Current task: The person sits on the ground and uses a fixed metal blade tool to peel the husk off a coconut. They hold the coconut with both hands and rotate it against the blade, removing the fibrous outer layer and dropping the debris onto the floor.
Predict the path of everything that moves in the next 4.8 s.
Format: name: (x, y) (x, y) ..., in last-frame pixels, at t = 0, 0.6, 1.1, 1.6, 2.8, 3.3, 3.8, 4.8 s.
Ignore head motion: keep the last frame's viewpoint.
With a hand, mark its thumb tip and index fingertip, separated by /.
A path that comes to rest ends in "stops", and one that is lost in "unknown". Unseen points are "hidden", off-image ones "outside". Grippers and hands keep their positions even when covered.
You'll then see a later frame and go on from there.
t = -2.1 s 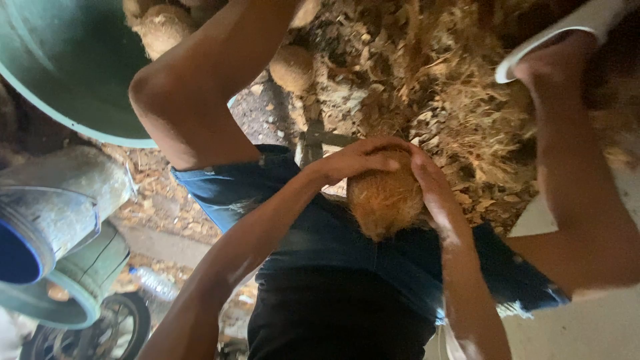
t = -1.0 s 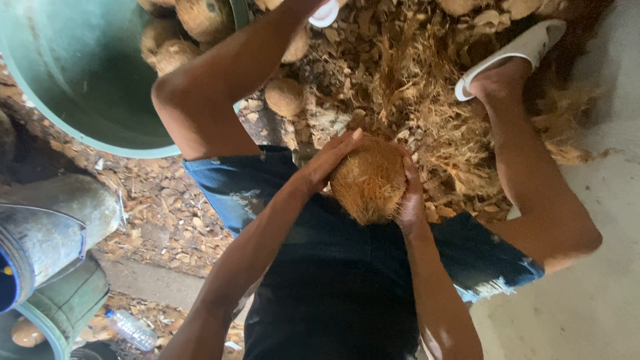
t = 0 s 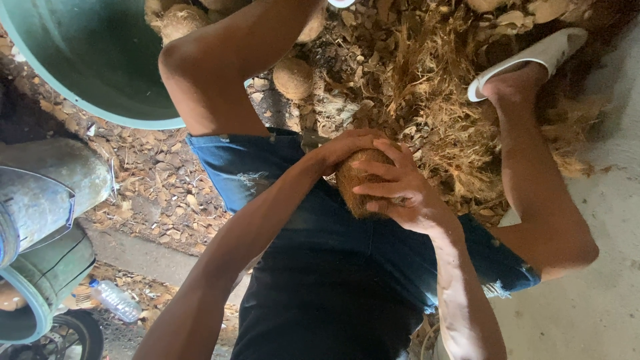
brown fibrous coconut: (368, 178) (371, 176) (370, 174) (375, 173) (379, 159) (380, 168) (383, 175) (381, 177)
left hand: (386, 138)/(393, 136) (389, 140)/(391, 139) (384, 138)/(390, 141) (375, 127)/(388, 141) (364, 119)/(383, 135) (370, 129)/(381, 136) (380, 135)/(383, 140) (391, 138)/(393, 147)
right hand: (363, 207)/(355, 192) (371, 184)/(369, 182) (371, 178)/(371, 174) (369, 203)/(372, 190) (373, 188)/(376, 174) (386, 190)/(381, 184) (393, 193)/(386, 190) (395, 197)/(393, 187)

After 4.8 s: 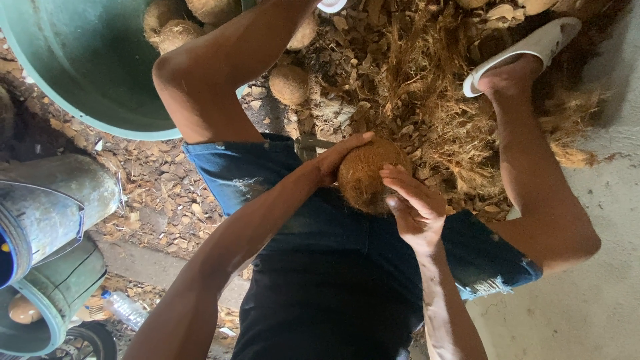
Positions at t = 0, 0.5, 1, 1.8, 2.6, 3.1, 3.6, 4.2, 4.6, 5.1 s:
right hand: (385, 193)/(382, 182) (382, 183)/(380, 182) (421, 172)/(410, 176) (392, 190)/(388, 171) (386, 176)/(387, 180) (413, 165)/(413, 167) (399, 174)/(396, 157) (380, 172)/(377, 173) (408, 158)/(396, 160) (446, 166)/(428, 161)

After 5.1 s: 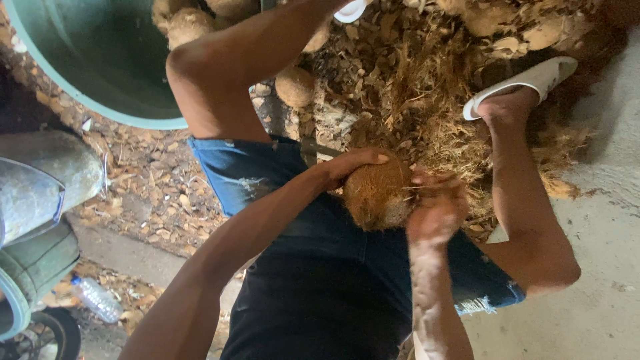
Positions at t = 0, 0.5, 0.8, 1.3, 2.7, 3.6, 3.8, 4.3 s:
brown fibrous coconut: (378, 190) (376, 194) (377, 193) (379, 192) (379, 182) (382, 174) (381, 175) (377, 181)
right hand: (451, 189)/(433, 182) (373, 213)/(366, 174) (365, 198)/(356, 190) (388, 176)/(382, 184) (475, 76)/(478, 74) (460, 75)/(460, 64) (478, 79)/(479, 73) (413, 150)/(410, 136)

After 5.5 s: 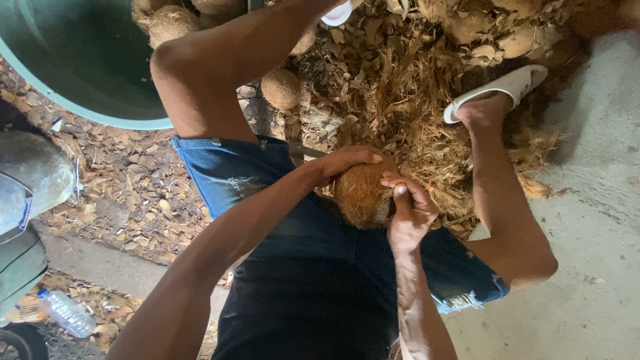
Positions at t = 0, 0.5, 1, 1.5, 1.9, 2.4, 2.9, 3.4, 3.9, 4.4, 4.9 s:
right hand: (398, 182)/(389, 184) (357, 207)/(352, 178) (360, 180)/(357, 182) (372, 167)/(368, 172) (401, 172)/(394, 173) (382, 214)/(394, 180) (383, 204)/(383, 182) (380, 184)/(381, 185) (398, 174)/(396, 175) (391, 209)/(398, 209) (429, 200)/(422, 204)

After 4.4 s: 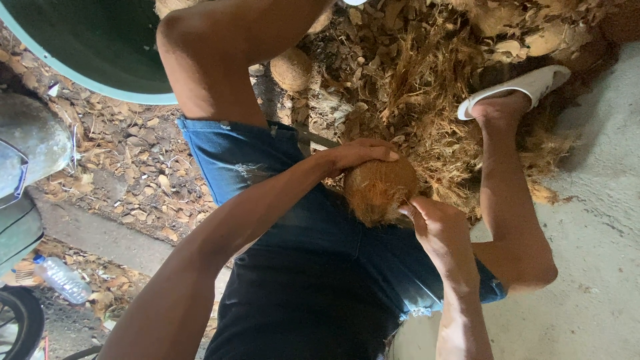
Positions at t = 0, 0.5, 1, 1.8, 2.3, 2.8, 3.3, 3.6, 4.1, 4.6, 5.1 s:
brown fibrous coconut: (380, 185) (380, 185) (378, 186) (379, 186) (382, 181) (381, 178) (385, 166) (386, 167) (382, 172) (379, 175) (380, 177)
left hand: (404, 156)/(406, 151) (402, 154)/(403, 151) (399, 154)/(400, 149) (394, 150)/(397, 148) (403, 151)/(403, 150) (398, 145)/(397, 145) (396, 140)/(398, 148) (395, 140)/(394, 150) (391, 140)/(396, 150) (392, 152)/(405, 151) (383, 130)/(390, 133)
right hand: (401, 208)/(409, 208) (444, 204)/(435, 206) (377, 200)/(370, 171) (407, 152)/(402, 154) (492, 120)/(481, 119) (486, 98)/(489, 96) (494, 62)/(493, 63) (479, 63)/(480, 59) (505, 87)/(517, 76) (438, 157)/(432, 140) (431, 176)/(430, 171)

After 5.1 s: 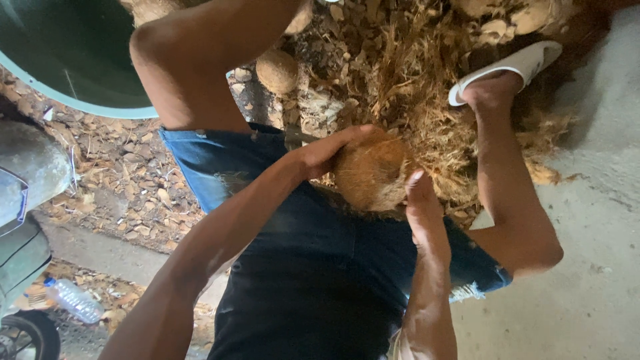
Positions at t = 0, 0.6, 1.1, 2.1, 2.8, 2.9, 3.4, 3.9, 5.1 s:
brown fibrous coconut: (372, 173) (365, 192) (358, 184) (357, 184) (356, 184) (357, 184) (359, 181) (361, 182) (363, 186)
left hand: (369, 126)/(380, 129) (375, 139)/(373, 144) (367, 149)/(376, 159) (373, 153)/(379, 158) (372, 153)/(378, 156) (373, 154)/(380, 155) (374, 147)/(378, 152) (378, 147)/(383, 150) (384, 155)/(384, 150)
right hand: (421, 167)/(423, 163) (384, 191)/(398, 163) (379, 190)/(384, 166) (362, 179)/(358, 182) (351, 193)/(346, 184) (355, 186)/(348, 181) (369, 172)/(363, 175) (374, 171)/(369, 181) (381, 177)/(369, 183)

